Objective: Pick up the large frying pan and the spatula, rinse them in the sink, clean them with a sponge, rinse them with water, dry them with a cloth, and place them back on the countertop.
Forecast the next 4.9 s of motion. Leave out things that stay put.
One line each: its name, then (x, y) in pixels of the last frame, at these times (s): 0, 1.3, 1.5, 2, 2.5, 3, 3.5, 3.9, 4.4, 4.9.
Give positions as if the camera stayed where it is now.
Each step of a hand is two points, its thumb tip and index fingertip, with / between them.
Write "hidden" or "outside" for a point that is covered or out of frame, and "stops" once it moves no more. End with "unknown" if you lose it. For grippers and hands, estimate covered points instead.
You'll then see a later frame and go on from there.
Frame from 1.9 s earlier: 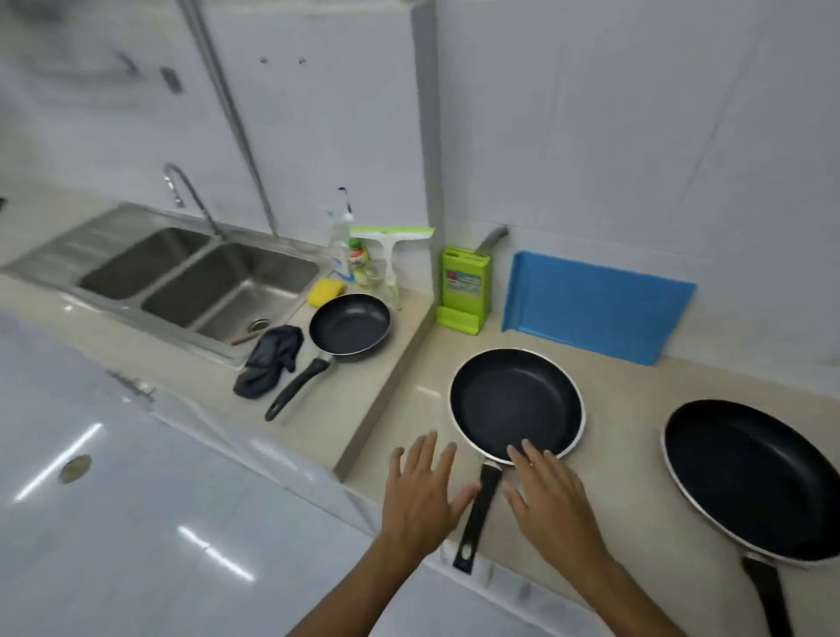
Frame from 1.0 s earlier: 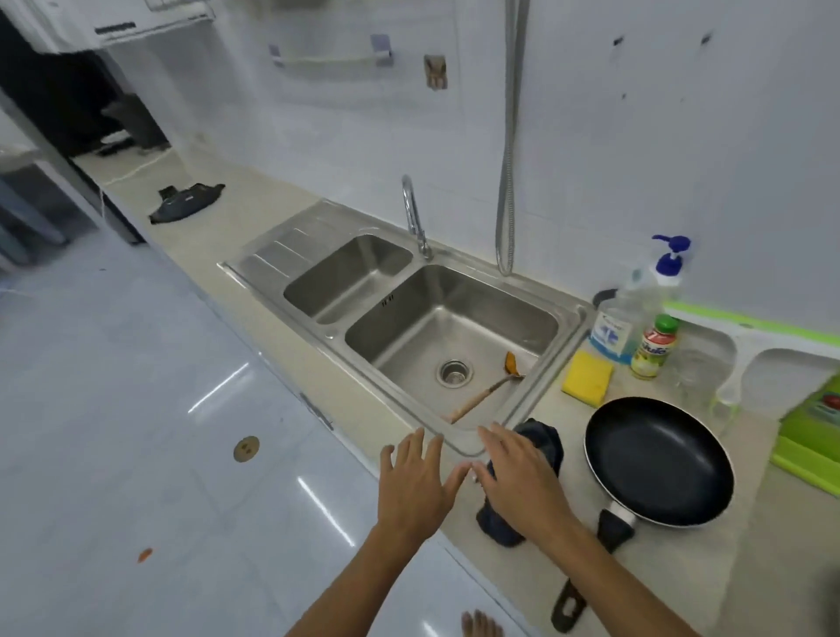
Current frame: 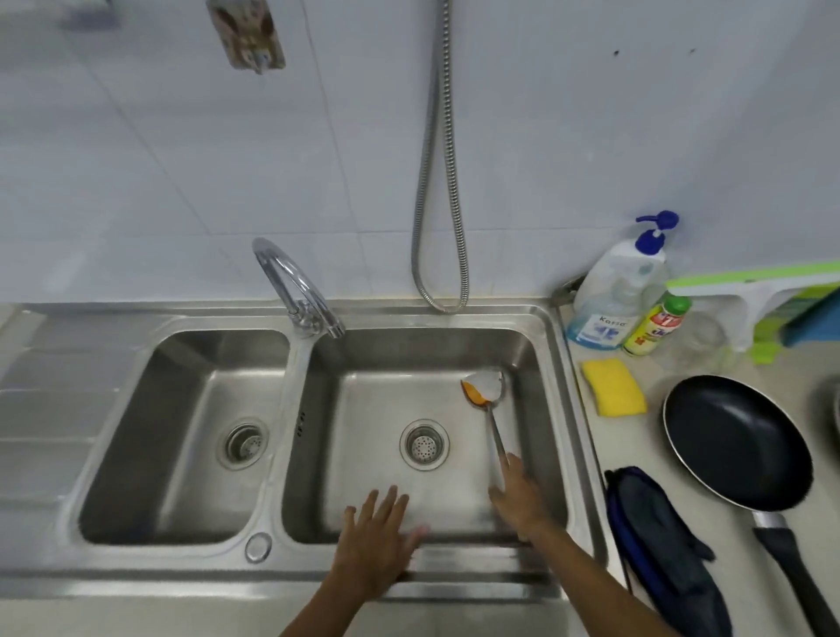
metal spatula with wooden handle: (499, 441) (410, 429) (402, 437) (416, 440) (424, 435) (418, 441) (422, 443) (423, 455) (390, 420) (394, 411)
yellow sponge: (613, 386) (613, 386) (613, 386) (613, 386) (613, 386) (608, 378) (430, 368) (450, 361) (423, 379) (384, 387)
left hand: (420, 540)/(400, 530) (314, 337)/(305, 316) (312, 360)/(294, 323) (330, 335)/(317, 303) (447, 440)/(459, 470) (432, 443)/(433, 461) (428, 442)/(432, 469) (431, 454)/(432, 481) (398, 426)/(390, 424) (392, 431)/(386, 414)
right hand: (494, 487)/(505, 454) (437, 493)/(424, 456) (432, 502)/(419, 463) (445, 502)/(438, 465) (441, 492)/(438, 454) (600, 402)/(610, 386) (439, 379)/(434, 367) (459, 369)/(452, 362) (433, 399)/(429, 389) (405, 398)/(399, 395)

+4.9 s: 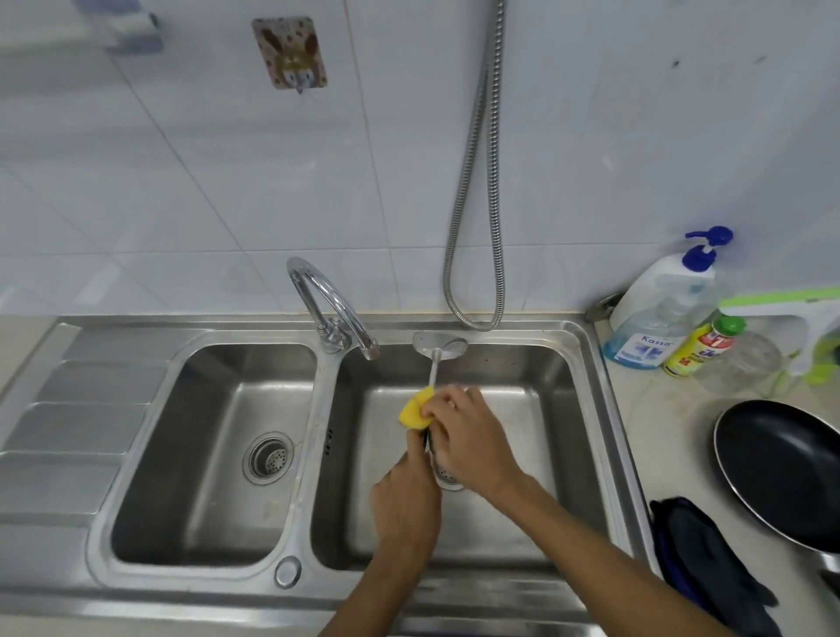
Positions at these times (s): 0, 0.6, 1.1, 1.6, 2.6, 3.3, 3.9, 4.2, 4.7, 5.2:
metal spatula with wooden handle: (427, 433) (449, 472) (425, 461) (451, 469) (455, 469) (435, 490) (443, 488) (409, 441) (404, 426) (454, 491)
yellow sponge: (419, 410) (482, 380) (596, 397) (650, 407) stops
chrome faucet lever: (335, 336) (335, 336) (335, 336) (335, 336) (329, 335) (334, 355) stops
left hand: (427, 456)/(420, 437) (426, 509)/(433, 481) (434, 472)/(427, 467) (460, 470)/(460, 471) (343, 343)/(340, 326) (396, 477)/(394, 484) (403, 514)/(400, 526) (395, 513)/(393, 527) (386, 515)/(383, 526) (420, 515)/(422, 528)
right hand: (440, 421)/(434, 418) (486, 380)/(485, 384) (606, 400)/(606, 395) (565, 415)/(580, 397) (460, 476)/(453, 496) (445, 497)/(436, 514) (452, 497)/(445, 517) (418, 451)/(415, 469) (410, 431)/(409, 447) (460, 496)/(460, 518)

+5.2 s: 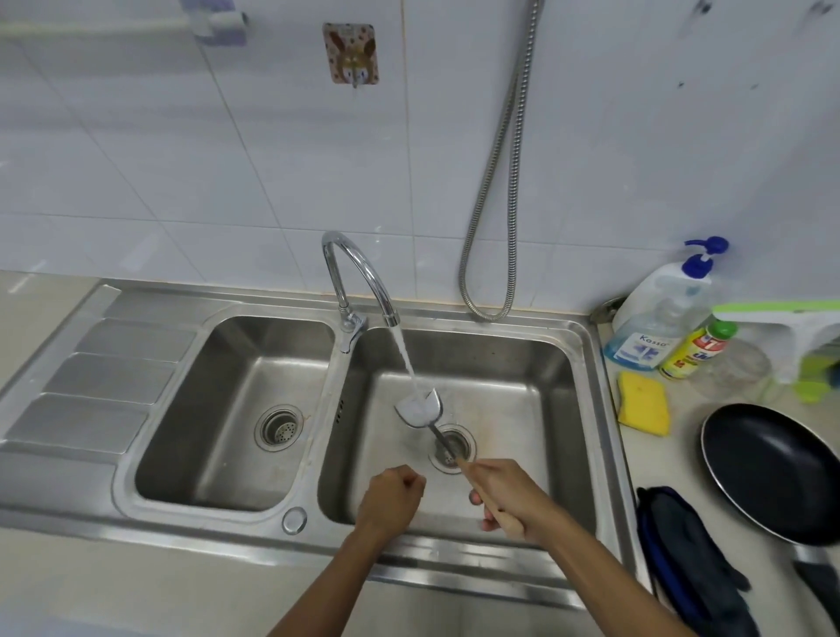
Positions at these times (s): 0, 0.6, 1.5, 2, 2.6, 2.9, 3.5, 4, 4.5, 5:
metal spatula with wooden handle: (455, 456) (465, 487) (478, 486) (469, 491) (469, 485) (484, 478) (508, 439) (512, 433) (494, 434) (481, 449)
dark grey and blue cloth: (692, 560) (692, 560) (692, 560) (692, 560) (692, 560) (692, 560) (692, 560) (692, 560) (692, 560) (675, 545)
chrome faucet lever: (353, 330) (353, 330) (353, 330) (353, 330) (353, 330) (353, 330) (354, 328) (353, 311) stops
left hand: (421, 479)/(422, 492) (467, 480)/(467, 488) (478, 486)/(481, 493) (470, 494)/(473, 501) (472, 481)/(470, 492) (454, 457)/(450, 465) (364, 340)/(357, 349) (362, 318)/(364, 313) (507, 446)/(513, 464) (489, 458)/(489, 458)
right hand: (461, 459)/(459, 481) (475, 494)/(465, 511) (487, 494)/(477, 509) (478, 502)/(468, 516) (485, 497)/(468, 509) (492, 493)/(483, 502) (514, 472)/(516, 451) (520, 479)/(521, 445) (498, 475)/(499, 468) (646, 558)/(677, 514)

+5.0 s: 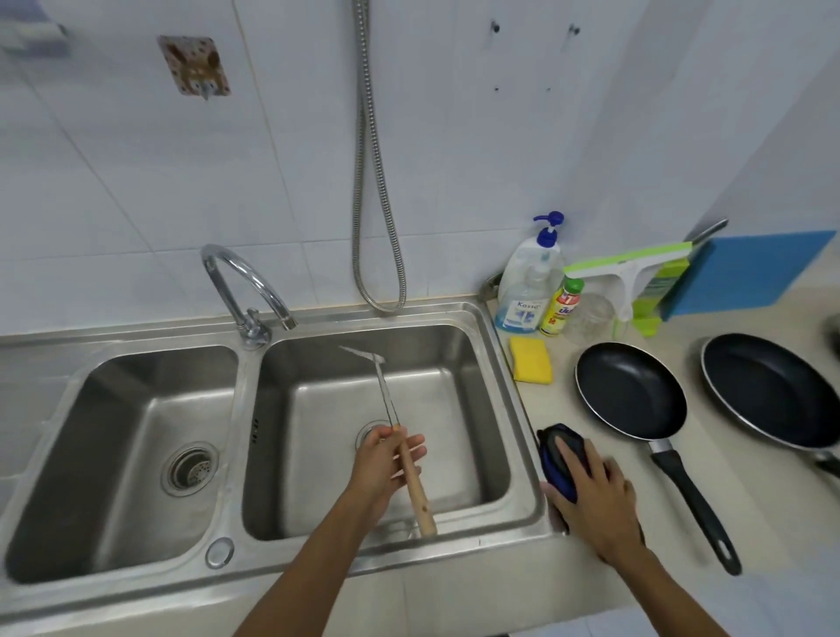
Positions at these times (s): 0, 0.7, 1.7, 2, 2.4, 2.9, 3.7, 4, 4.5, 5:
metal spatula with wooden handle: (396, 427) (352, 467) (354, 439) (366, 408) (387, 416) (374, 429) (373, 414) (381, 422) (381, 413) (369, 412)
dark grey and blue cloth: (567, 466) (372, 429) (390, 369) (445, 340) (395, 352) (429, 343) (377, 426) (403, 354) (402, 335) (507, 371)
left hand: (404, 434)/(405, 434) (360, 465)/(375, 493) (358, 448)/(370, 449) (368, 434)/(362, 438) (395, 425)/(392, 445) (386, 429)/(381, 455) (383, 435)/(386, 446) (398, 432)/(387, 451) (395, 426)/(388, 444) (381, 419)/(379, 441)
right hand: (548, 483)/(565, 441) (378, 437)/(362, 400) (393, 337)/(388, 310) (452, 313)/(449, 308) (408, 356)/(400, 326) (434, 311)/(435, 297) (382, 423)/(367, 398) (416, 366)/(408, 342) (414, 334)/(414, 320) (509, 340)/(512, 328)

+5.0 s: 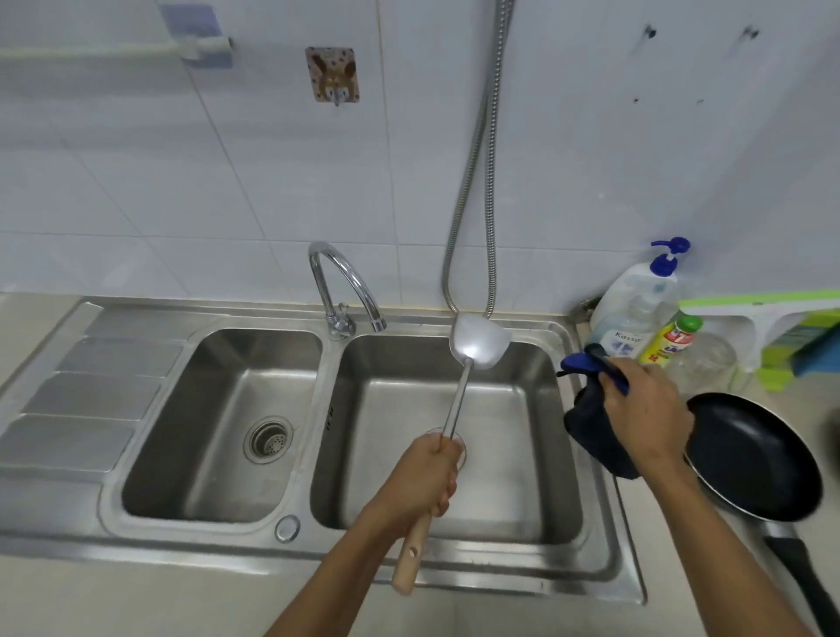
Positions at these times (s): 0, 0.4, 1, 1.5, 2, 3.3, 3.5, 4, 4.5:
metal spatula with wooden handle: (449, 431) (474, 448) (479, 443) (622, 561) outside outside outside outside outside
dark grey and blue cloth: (597, 410) (641, 511) (667, 542) (667, 542) (667, 542) hidden hidden hidden hidden
left hand: (460, 440)/(455, 463) (487, 462)/(486, 480) (493, 457)/(507, 467) (652, 571)/(639, 596) outside outside outside outside outside
right hand: (607, 377)/(612, 365) (644, 539)/(658, 504) (487, 585)/(499, 511) outside outside outside outside outside outside

